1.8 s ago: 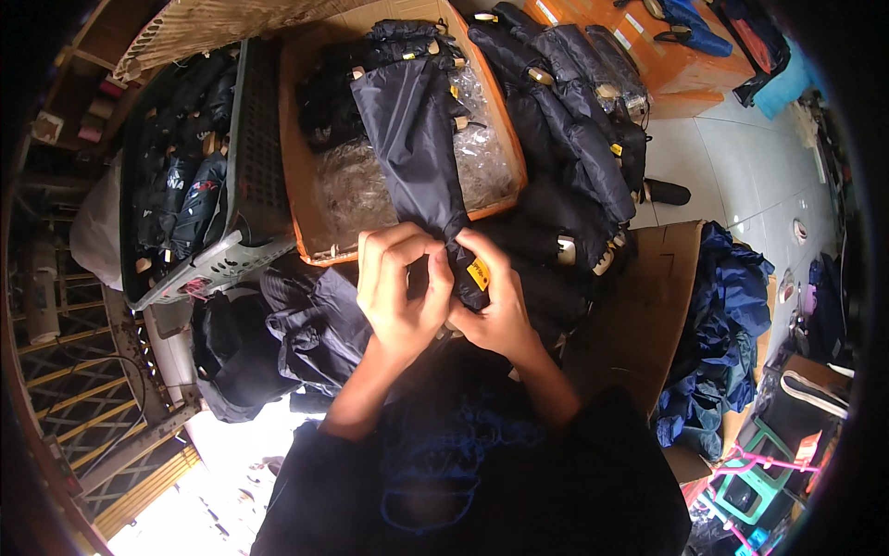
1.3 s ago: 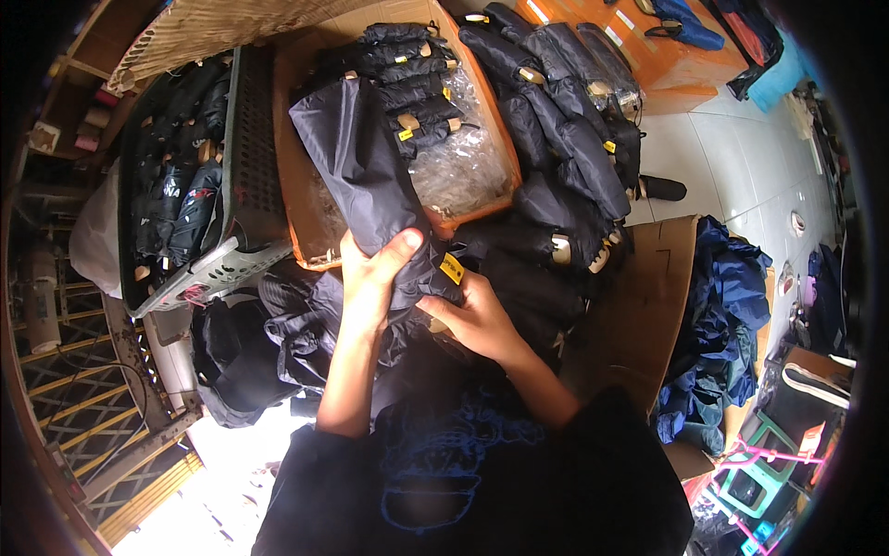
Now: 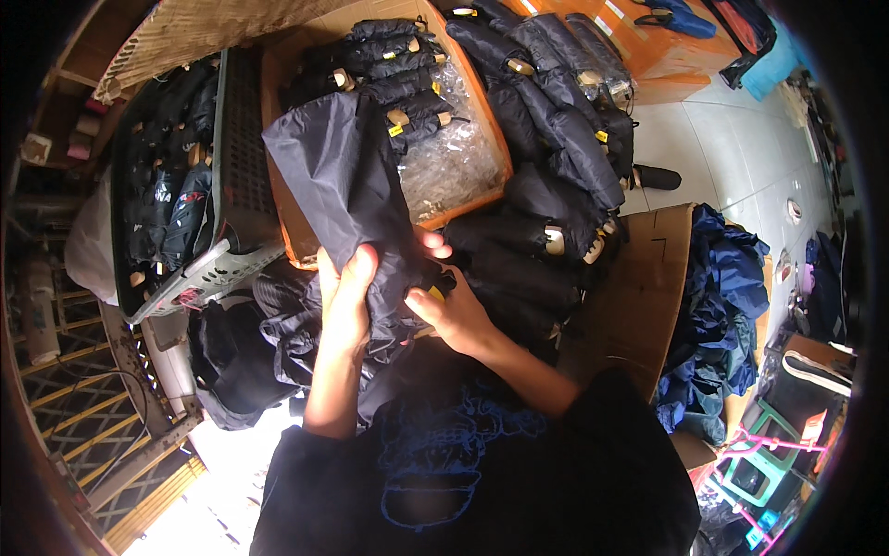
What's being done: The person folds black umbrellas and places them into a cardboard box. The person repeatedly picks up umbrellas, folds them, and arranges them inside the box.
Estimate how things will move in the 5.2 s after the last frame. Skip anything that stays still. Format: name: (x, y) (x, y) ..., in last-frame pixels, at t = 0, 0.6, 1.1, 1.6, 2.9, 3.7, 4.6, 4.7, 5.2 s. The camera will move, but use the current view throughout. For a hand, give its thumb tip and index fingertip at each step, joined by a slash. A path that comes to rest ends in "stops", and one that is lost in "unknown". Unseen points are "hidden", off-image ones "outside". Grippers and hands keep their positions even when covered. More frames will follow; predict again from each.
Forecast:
black folded umbrella with wooden handle: (392, 264) (420, 265) (433, 264) (441, 255) (396, 242) (387, 251) (385, 237) (377, 234) (433, 277)
black umbrella sleeve with yellow tag: (350, 192) (375, 168) (399, 157) (401, 155) (365, 200) (353, 212) (369, 224) (364, 223) (430, 273)
left hand: (367, 253)/(395, 219) (399, 256)/(400, 244) (407, 240)/(405, 232) (424, 253)/(402, 235) (440, 265)/(435, 240) (411, 270)/(408, 221) (416, 268)/(392, 231) (382, 265)/(362, 239) (405, 289)/(392, 257)
right hand: (398, 290)/(394, 278) (414, 249)/(414, 258) (426, 240)/(428, 247) (428, 237)/(432, 243) (417, 269)/(415, 242) (433, 278)/(401, 258) (445, 231)/(418, 224) (403, 280)/(402, 247) (446, 299)/(458, 269)

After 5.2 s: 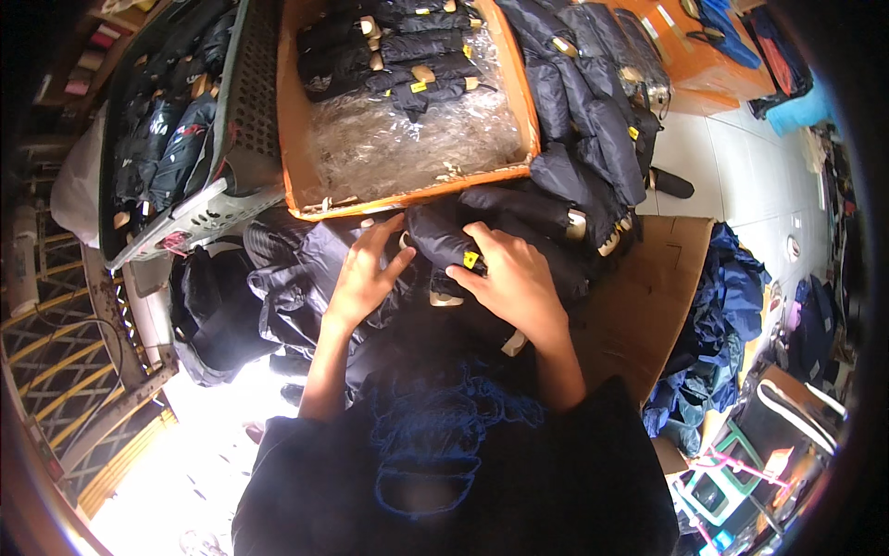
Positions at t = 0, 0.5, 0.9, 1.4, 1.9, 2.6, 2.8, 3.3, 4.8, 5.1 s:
black folded umbrella with wooden handle: (447, 243) (426, 213) stops
black umbrella sleeve with yellow tag: (442, 239) (422, 214) (411, 213) stops
black umbrella sleeve: hidden (370, 281) (358, 278) (376, 216) (323, 213) (336, 197) (334, 192) (350, 168) (349, 156) (348, 154)
black umbrella sleeve with yellow tag: hidden hidden hidden hidden hidden hidden hidden hidden (414, 55) (412, 80)
black folded umbrella with wooden handle: (433, 93) (433, 93) (433, 93) (433, 93) (434, 97) (457, 151) stops
black folded umbrella with white lettering: hidden hidden hidden (418, 43) (418, 43) (406, 44) (403, 81) stops
left hand: (411, 252)/(401, 217) (378, 273)/(376, 258) (354, 264)/(350, 253) (328, 227)/(318, 220) (299, 245)/(288, 251) (312, 224)/(302, 228) (313, 220)/(303, 222) (353, 198)/(341, 190) stops
right hand: (457, 269)/(474, 239) (471, 207)/(460, 183) (374, 272)/(378, 241) (420, 155)/(424, 154) (451, 93)/(435, 66) (411, 57)/(420, 39) (392, 57)/(409, 45) (437, 46)/(436, 30) (414, 45)/(416, 32) (404, 71)/(412, 66)

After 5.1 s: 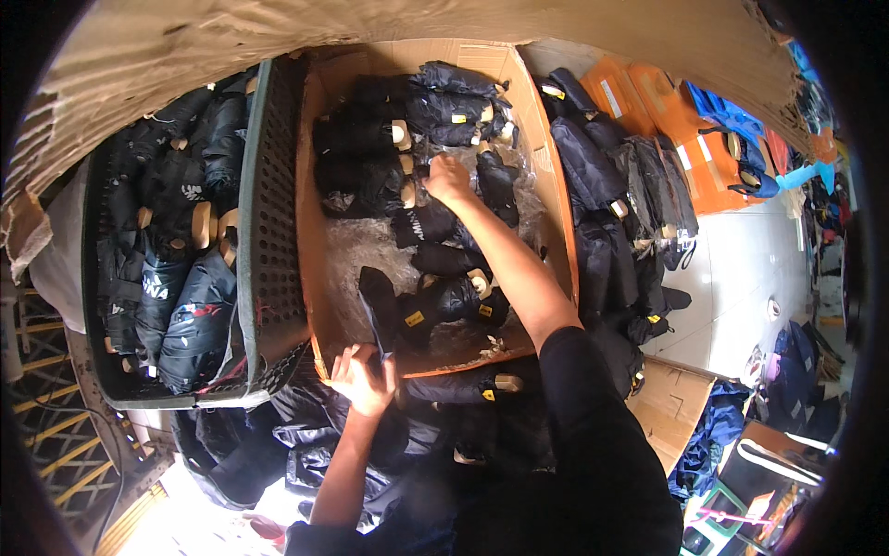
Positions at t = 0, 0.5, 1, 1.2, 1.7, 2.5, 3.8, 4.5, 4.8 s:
black umbrella sleeve: (379, 309) (381, 308) (411, 331) (411, 331) (411, 331) (411, 331) (411, 331) (411, 331) hidden
black umbrella sleeve with yellow tag: (433, 192) (433, 215) (459, 257) (472, 266) (546, 237) (574, 287) (575, 99) (581, 125) (592, 128)
clear plastic wrapper: hidden hidden (451, 296) (447, 303) (434, 297) (396, 276) hidden hidden hidden
black folded umbrella with wooden handle: (363, 186) (363, 186) (363, 186) (363, 186) (363, 186) (363, 186) (380, 201) (395, 275) (405, 304)
left hand: (383, 354)/(370, 348) (385, 349)/(371, 345) (410, 358)/(382, 344) (430, 333)/(385, 287) (422, 319)/(411, 298) (405, 290)/(379, 248) (368, 220)/(377, 179) (359, 272)/(383, 223) (434, 240)/(384, 245)
right hand: (426, 181)/(435, 174) (417, 214)/(424, 191) (470, 214)/(462, 214) (501, 223)/(490, 228) (619, 216)/(608, 205) (611, 219)/(601, 229) (546, 8)/outside (529, 5)/outside (550, 11)/outside

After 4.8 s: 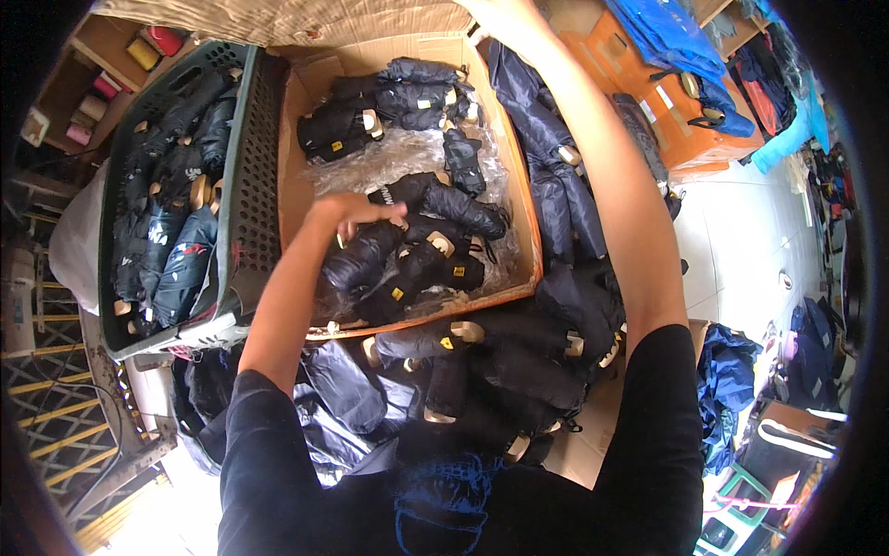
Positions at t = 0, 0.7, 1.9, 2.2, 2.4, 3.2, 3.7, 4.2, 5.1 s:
black umbrella sleeve with yellow tag: (514, 81) (507, 89) (485, 74) (488, 78) (476, 80) (478, 68) (477, 67) (468, 67) (484, 73)
black folded umbrella with wooden handle: (338, 132) (349, 154) (355, 224) stops
black folded umbrella with wooden handle: hidden (339, 117) (353, 166) (392, 180) stops
black folded umbrella with wooden handle: hidden hidden (413, 100) (413, 100) (413, 100) (415, 116) (401, 158) (480, 226) (480, 226)
black folded umbrella with wooden handle: hidden hidden (357, 92) (357, 92) (357, 92) (357, 92) (357, 92) (363, 106) (385, 148)
left hand: (402, 213)/(362, 225) (351, 176)/(347, 150) (366, 140)/(348, 143) (385, 152)/(374, 155) (400, 120)/(399, 89) (403, 141)/(414, 113) (422, 149)/(410, 137) (370, 130)/(356, 102) (393, 139)/(376, 142)
right hand: outside (458, 10)/outside (445, 7)/outside (443, 7)/outside stops

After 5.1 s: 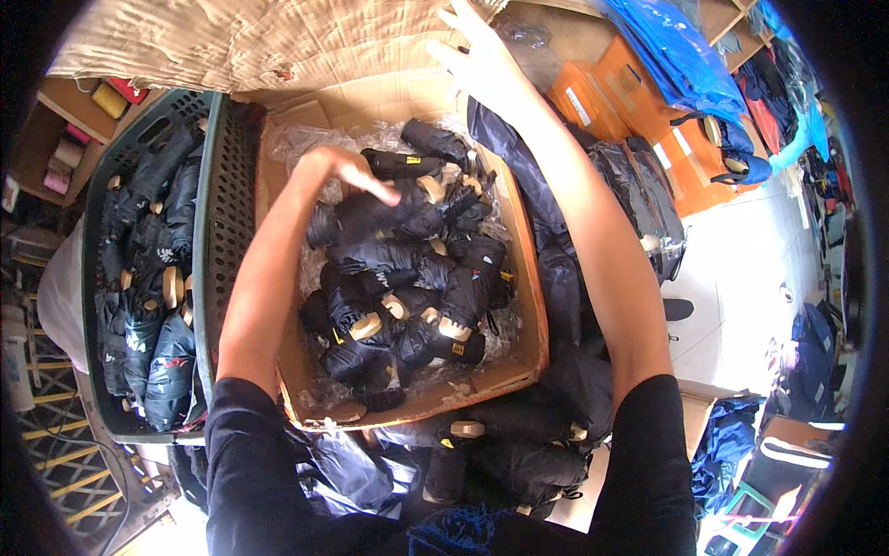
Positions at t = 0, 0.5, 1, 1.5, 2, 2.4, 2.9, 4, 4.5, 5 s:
black umbrella sleeve with yellow tag: (493, 132) (487, 134) (488, 131) (502, 144) (541, 178) (529, 266) (486, 380) (490, 72) (475, 44) (522, 73)
large cardboard box with flap: (399, 253) (397, 267) (397, 259) (398, 256) (408, 243) (393, 249) (390, 220) (400, 237) (399, 238) (402, 231)
black folded umbrella with wooden handle: (378, 211) (441, 287) stops
black folded umbrella with wooden handle: (435, 142) (441, 145) (424, 155) (399, 152) (405, 271) stops
left hand: (387, 198)/(369, 196) (410, 184)/(437, 130) (391, 189)/(410, 138) (381, 178)/(372, 140) (402, 219)/(395, 177) (213, 126)/(130, 49) (205, 6)/outside (246, 103)/(202, 58) (245, 124)/(237, 122) (249, 104)/(241, 103)
right hand: (435, 47)/outside (438, 56)/outside (440, 53)/outside (444, 62)/outside (452, 90)/(461, 20) (431, 202)/(421, 176) (397, 419)/(409, 397) outside outside outside

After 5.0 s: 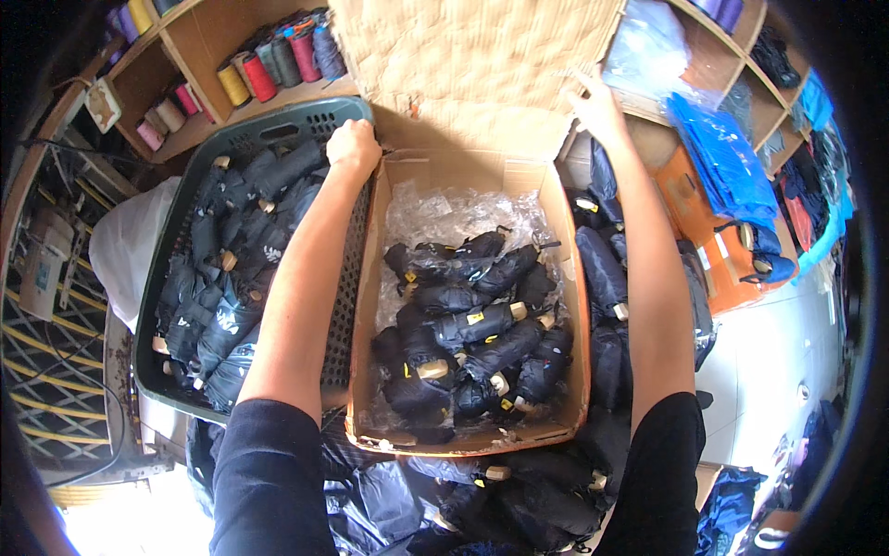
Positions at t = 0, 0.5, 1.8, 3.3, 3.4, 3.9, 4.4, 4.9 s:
black umbrella sleeve with yellow tag: (601, 174) (616, 252) (397, 463) (408, 445) (418, 452) (466, 464) (478, 468) (474, 465)
black folded umbrella with wooden handle: hidden hidden hidden (525, 516) (516, 512) (501, 527) (499, 514) (492, 524)
left hand: (369, 142)/(361, 139) (415, 222)/(409, 175) (355, 486)/(351, 490) (411, 455)/(405, 445) (434, 455)/(429, 447) (474, 481)/(473, 473) (449, 487)/(458, 470) (439, 492)/(444, 484)
right hand: (559, 91)/(573, 67) (582, 150)/(573, 140) (427, 503)/(431, 496) (547, 503)/(509, 468) (542, 487)/(509, 467) (511, 519)/(490, 486) (497, 511)/(500, 475) (477, 519)/(501, 480)

